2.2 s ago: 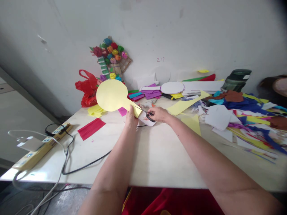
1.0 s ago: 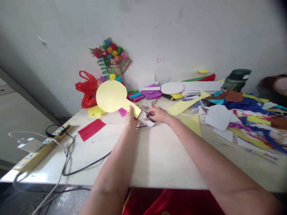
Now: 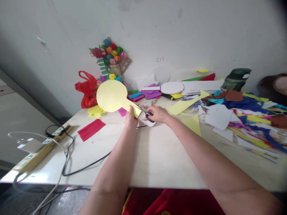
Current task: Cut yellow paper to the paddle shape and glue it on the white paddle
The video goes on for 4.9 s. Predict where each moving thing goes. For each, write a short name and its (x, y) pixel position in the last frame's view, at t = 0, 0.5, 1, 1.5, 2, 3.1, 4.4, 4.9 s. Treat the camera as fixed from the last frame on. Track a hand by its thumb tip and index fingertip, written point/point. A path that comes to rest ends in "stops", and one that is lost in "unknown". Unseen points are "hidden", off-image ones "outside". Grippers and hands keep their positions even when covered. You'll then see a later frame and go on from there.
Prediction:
yellow paper on white paddle cutout: (118, 101) (120, 101) (119, 101) (119, 101) (120, 101) (120, 101) (123, 99) (125, 99)

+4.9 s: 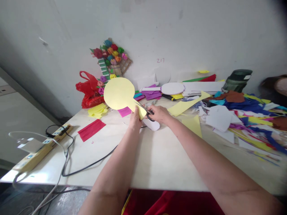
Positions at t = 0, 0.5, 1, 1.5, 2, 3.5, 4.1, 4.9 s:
right hand: (146, 116)/(148, 111) (146, 116)/(148, 111) (148, 115)/(148, 112) (147, 118)/(148, 113) (146, 118)/(148, 113) (146, 118)/(150, 117) stops

